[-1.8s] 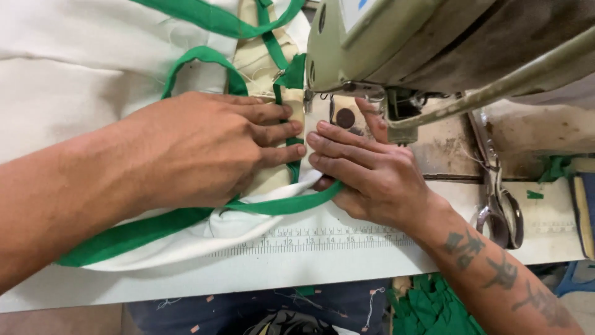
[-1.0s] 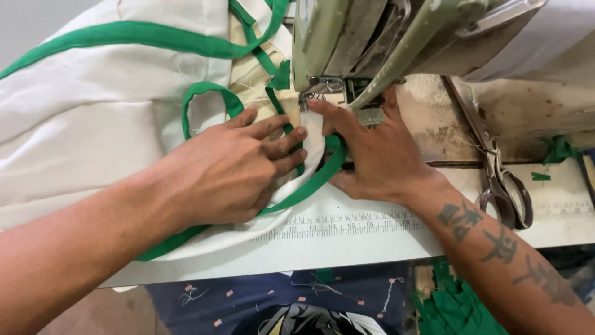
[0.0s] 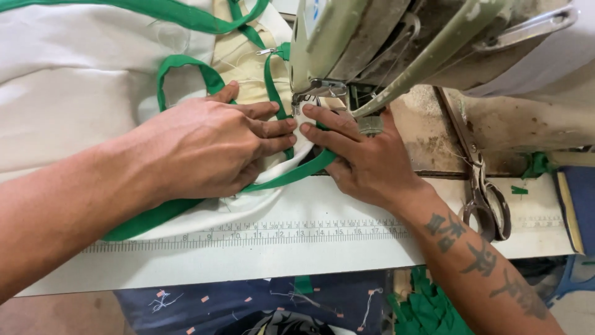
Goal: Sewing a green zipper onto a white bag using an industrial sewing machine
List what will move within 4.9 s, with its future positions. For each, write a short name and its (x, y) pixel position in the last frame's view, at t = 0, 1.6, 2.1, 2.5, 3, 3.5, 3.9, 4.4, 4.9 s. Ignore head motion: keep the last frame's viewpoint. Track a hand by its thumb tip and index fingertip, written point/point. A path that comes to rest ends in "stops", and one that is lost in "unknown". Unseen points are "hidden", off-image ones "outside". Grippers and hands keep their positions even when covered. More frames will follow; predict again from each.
white tote bag with green handles: (149, 93) (102, 93) (56, 153) (39, 166) (36, 155) (27, 164) outside outside outside
large metal scissors: (477, 172) (477, 172) (477, 172) (428, 156) (406, 184) (398, 250) (385, 233) (388, 240) (359, 280)
left hand: (265, 166)/(299, 139) (284, 159)/(278, 75) (240, 227)/(235, 138) (233, 158)/(240, 167) (260, 149)/(250, 145) (210, 193)/(226, 166) (104, 271)/(141, 274) (111, 275)/(155, 281) (137, 255)/(159, 261)

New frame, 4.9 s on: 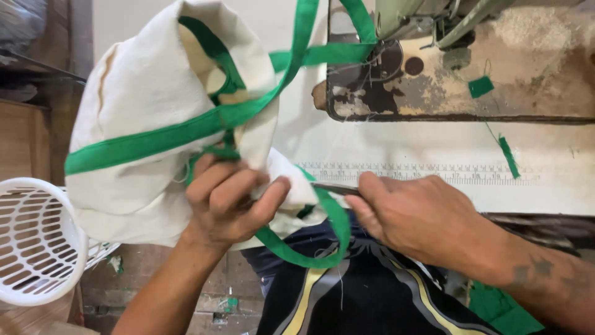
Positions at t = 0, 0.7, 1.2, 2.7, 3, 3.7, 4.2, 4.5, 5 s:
white tote bag with green handles: (181, 130) (181, 141) (185, 137) outside hidden (47, 172) (41, 201) (33, 226) (46, 235)
large metal scissors: (442, 208) (445, 219) (565, 147) hidden hidden (540, 179) stops
left hand: (266, 175)/(280, 180) (276, 184)/(271, 180) (264, 146)/(213, 78) unknown
right hand: (352, 206)/(375, 201) (342, 203)/(369, 196) (504, 115)/(510, 87) unknown

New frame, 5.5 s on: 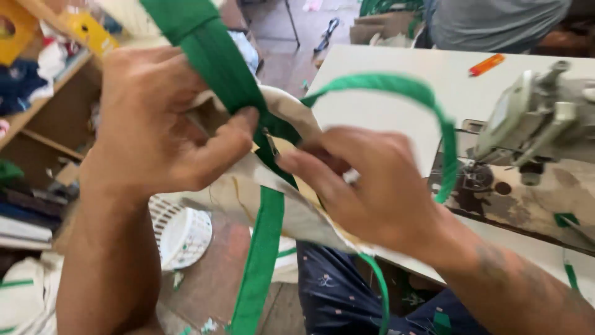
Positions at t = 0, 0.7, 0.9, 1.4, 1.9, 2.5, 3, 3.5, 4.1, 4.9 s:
white tote bag with green handles: (270, 177) (270, 127) (299, 146) (298, 186) (308, 181) (303, 177) (342, 161) (357, 158) (377, 173) (337, 173)
left hand: (245, 114)/(233, 117) outside (164, 21)/(181, 13) (222, 98)/(215, 76) (267, 155)/(204, 101) (269, 133)/(261, 99) (316, 98)/(304, 102) unknown
right hand: (285, 173)/(298, 171) (377, 144)/(374, 159) (416, 184)/(414, 184) (360, 205)/(372, 194) (363, 188)/(366, 198) (358, 209)/(361, 188) (358, 115)/(358, 99) (383, 106)/(388, 99) (410, 149)/(419, 137) (393, 200)/(397, 189)

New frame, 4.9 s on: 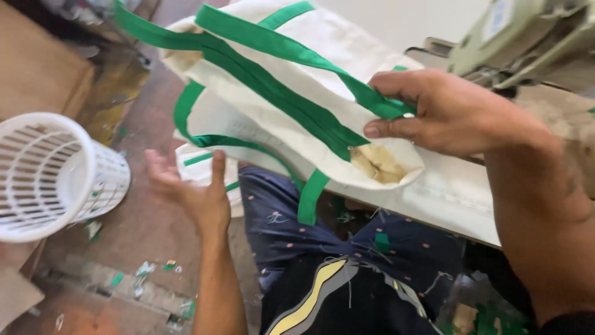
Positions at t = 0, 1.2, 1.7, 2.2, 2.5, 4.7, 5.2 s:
white tote bag with green handles: (297, 98) (229, 170) (64, 223) hidden hidden hidden hidden
green zipper strip: hidden hidden hidden hidden hidden outside (480, 194)
left hand: (226, 157)/(168, 156) (270, 217)/(279, 199) (30, 222)/(40, 205) (274, 229)/(275, 219) (201, 278)/(187, 272) (537, 217)/(533, 170) (520, 156)/(503, 142)
right hand: (367, 132)/(370, 119) (267, 290)/(238, 238) (322, 178)/(326, 124) (329, 169)/(332, 124) (323, 207)/(322, 161) outside (544, 158)/(523, 133)

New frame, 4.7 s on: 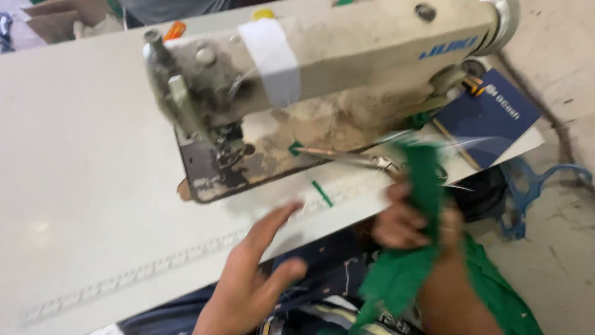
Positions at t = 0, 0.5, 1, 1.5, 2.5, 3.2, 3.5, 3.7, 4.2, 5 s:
green zipper strip: (414, 233) (243, 280) (225, 277) (142, 276) (162, 249) (162, 249) (153, 252) (145, 270) (219, 250) (230, 237)
left hand: (299, 261)/(291, 207) (246, 230)/(233, 221) (199, 221)/(212, 240) (192, 209)/(181, 205) (255, 246)/(232, 214) (256, 251)/(234, 214) (233, 233)/(241, 213) (225, 229)/(225, 207) (233, 228)/(224, 197) (230, 202)/(215, 178)
right hand: (445, 196)/(420, 189) (275, 209)/(260, 188) (219, 237)/(218, 232) (200, 245)/(203, 238) (251, 208)/(248, 204) (253, 212)/(241, 212) (257, 221)/(243, 212) (244, 219)/(226, 205) (234, 176)/(248, 162) (282, 153)/(278, 144)

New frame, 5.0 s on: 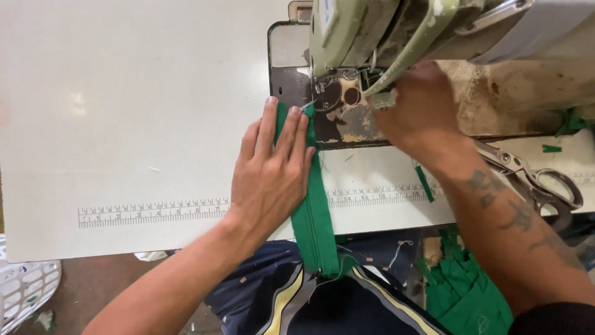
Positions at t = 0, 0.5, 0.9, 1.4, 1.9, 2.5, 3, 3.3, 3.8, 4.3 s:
green zipper strip: (307, 191) (308, 195) (323, 192) (321, 185) (322, 176) (325, 175) (323, 175) (319, 174) (282, 191) (258, 187)
left hand: (315, 150)/(305, 116) (320, 157)/(303, 115) (326, 161)/(313, 122) (322, 162)/(317, 119) (322, 138)/(317, 97) (322, 137)/(319, 95) (319, 136)/(317, 93) (315, 145)/(316, 102) (296, 203)/(277, 179) (312, 227)/(311, 178)
right hand: (385, 104)/(381, 90) (365, 113)/(359, 86) (323, 148)/(322, 120) (320, 154)/(321, 120) (326, 136)/(322, 101) (331, 129)/(333, 93) (346, 94)/(337, 76) (351, 84)/(371, 65) (323, 185)/(332, 173) (401, 140)/(402, 130)

